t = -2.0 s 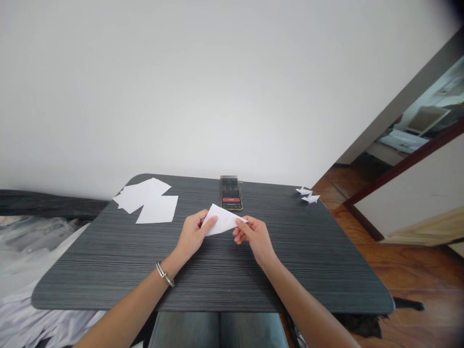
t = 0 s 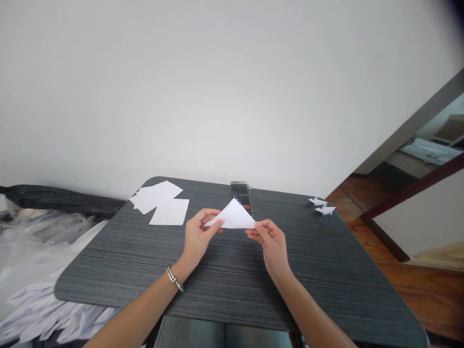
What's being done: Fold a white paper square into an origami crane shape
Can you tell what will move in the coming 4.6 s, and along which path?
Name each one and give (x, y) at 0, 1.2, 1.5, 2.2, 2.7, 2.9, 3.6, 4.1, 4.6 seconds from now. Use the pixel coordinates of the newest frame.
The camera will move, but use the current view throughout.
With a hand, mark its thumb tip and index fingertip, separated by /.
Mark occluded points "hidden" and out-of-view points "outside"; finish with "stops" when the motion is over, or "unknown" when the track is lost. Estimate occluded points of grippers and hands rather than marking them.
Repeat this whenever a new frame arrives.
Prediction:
creased white paper square: (232, 217) (240, 217) (240, 216) (243, 213) (243, 213) (243, 214) (243, 213) (235, 220) (230, 226)
left hand: (224, 221)/(220, 214) (227, 222)/(220, 224) (224, 221)/(214, 224) (220, 216)/(214, 217) (216, 213)/(216, 210) (221, 218)/(218, 218) (218, 215)/(216, 213) (218, 213)/(218, 208) (234, 230)/(234, 229)
right hand: (255, 223)/(256, 227) (257, 222)/(259, 230) (258, 222)/(259, 229) (260, 222)/(262, 229) (261, 221)/(262, 228) (261, 221)/(262, 229) (260, 222)/(262, 229) (255, 224)/(256, 232) (247, 229)/(249, 226)

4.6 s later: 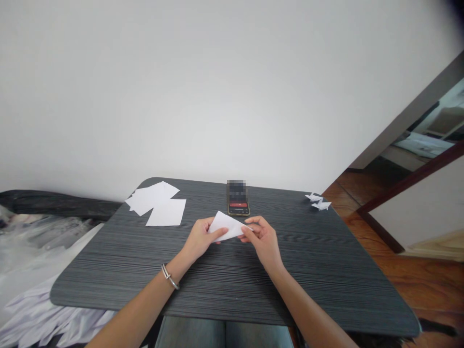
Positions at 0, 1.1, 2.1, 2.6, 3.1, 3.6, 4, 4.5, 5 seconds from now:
left hand: (229, 229)/(230, 228) (231, 231)/(229, 224) (231, 234)/(228, 223) (231, 233)/(229, 222) (232, 234)/(231, 222) stops
right hand: (242, 227)/(245, 225) (247, 223)/(246, 229) (250, 220)/(248, 229) (251, 220)/(249, 228) (247, 222)/(247, 232) (244, 226)/(245, 231) (242, 227)/(244, 232) (234, 234)/(234, 237) (246, 223)/(250, 232)

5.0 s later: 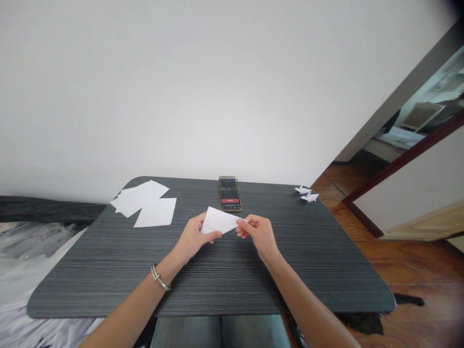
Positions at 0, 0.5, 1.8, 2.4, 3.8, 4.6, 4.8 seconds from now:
left hand: (224, 233)/(222, 219) (220, 233)/(219, 219) (222, 236)/(220, 219) (223, 235)/(221, 219) (215, 221)/(213, 229) (212, 219)/(206, 228) (212, 219)/(207, 228)
right hand: (236, 219)/(240, 228) (247, 211)/(244, 221) (241, 217)/(240, 223) (236, 221)/(234, 227) (230, 230)/(233, 223) (237, 222)/(234, 232) (236, 222)/(232, 224)

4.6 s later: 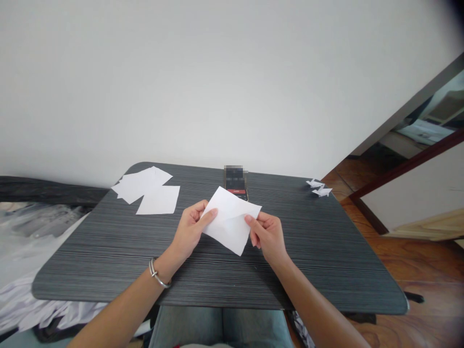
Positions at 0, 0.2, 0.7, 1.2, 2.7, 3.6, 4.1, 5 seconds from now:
creased white paper square: (231, 219) (229, 212) (232, 208) (231, 208) (228, 210) (229, 211) (231, 211) (235, 209)
left hand: (218, 211)/(211, 220) (218, 211)/(211, 219) (222, 214)/(225, 214) (222, 213)/(218, 219) (229, 219)/(227, 213) (230, 219)/(228, 223) (232, 220)/(231, 224) (224, 213)/(224, 217)
right hand: (245, 215)/(242, 225) (244, 215)/(240, 217) (247, 213)/(247, 219) (242, 215)/(242, 219) (238, 216)/(245, 227) (232, 221)/(231, 221) (233, 222)/(231, 223) (237, 218)/(235, 218)

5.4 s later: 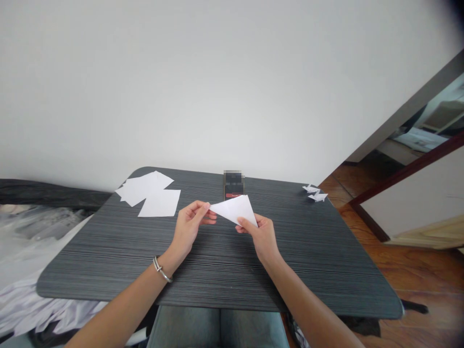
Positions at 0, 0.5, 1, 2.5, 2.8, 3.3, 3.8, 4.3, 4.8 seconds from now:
creased white paper square: (236, 210) (235, 211) (225, 208) (227, 211) (228, 210) (230, 209) (230, 208) (227, 211) (232, 208)
left hand: (211, 205)/(213, 208) (219, 213)/(210, 215) (221, 216)/(208, 211) (219, 215)/(213, 201) (217, 214)/(211, 205) (207, 205)/(202, 197) (217, 212)/(218, 208) (222, 217)/(218, 224) (203, 199)/(206, 200)
right hand: (238, 218)/(236, 219) (236, 218)/(236, 218) (236, 219)/(240, 207) (230, 222)/(229, 232) (231, 222)/(230, 231) (231, 222)/(231, 231) (232, 220)/(231, 229) (229, 223)/(229, 233) (235, 220)/(235, 231)

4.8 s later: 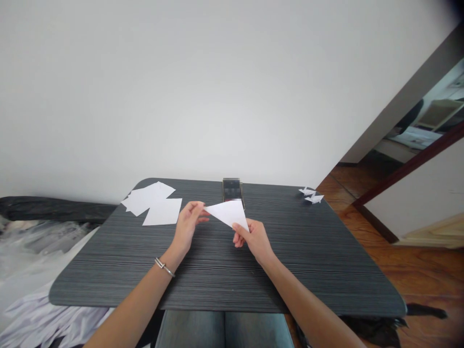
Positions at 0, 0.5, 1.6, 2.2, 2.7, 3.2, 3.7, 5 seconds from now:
creased white paper square: (231, 213) (221, 210) (223, 215) (227, 225) (226, 227) (228, 217) (222, 214) (229, 216)
left hand: (204, 205)/(207, 207) (223, 221)/(222, 224) (219, 216)/(221, 219) (225, 223)/(221, 232) (226, 224)/(223, 234) (228, 232)/(232, 220) (210, 211)/(214, 216) (216, 220)/(215, 218)
right hand: (233, 223)/(235, 234) (231, 227)/(234, 234) (231, 226)/(233, 237) (240, 220)/(237, 233) (235, 224)/(236, 232) (232, 226)/(232, 229) (246, 218)/(245, 209) (241, 223)/(243, 221)

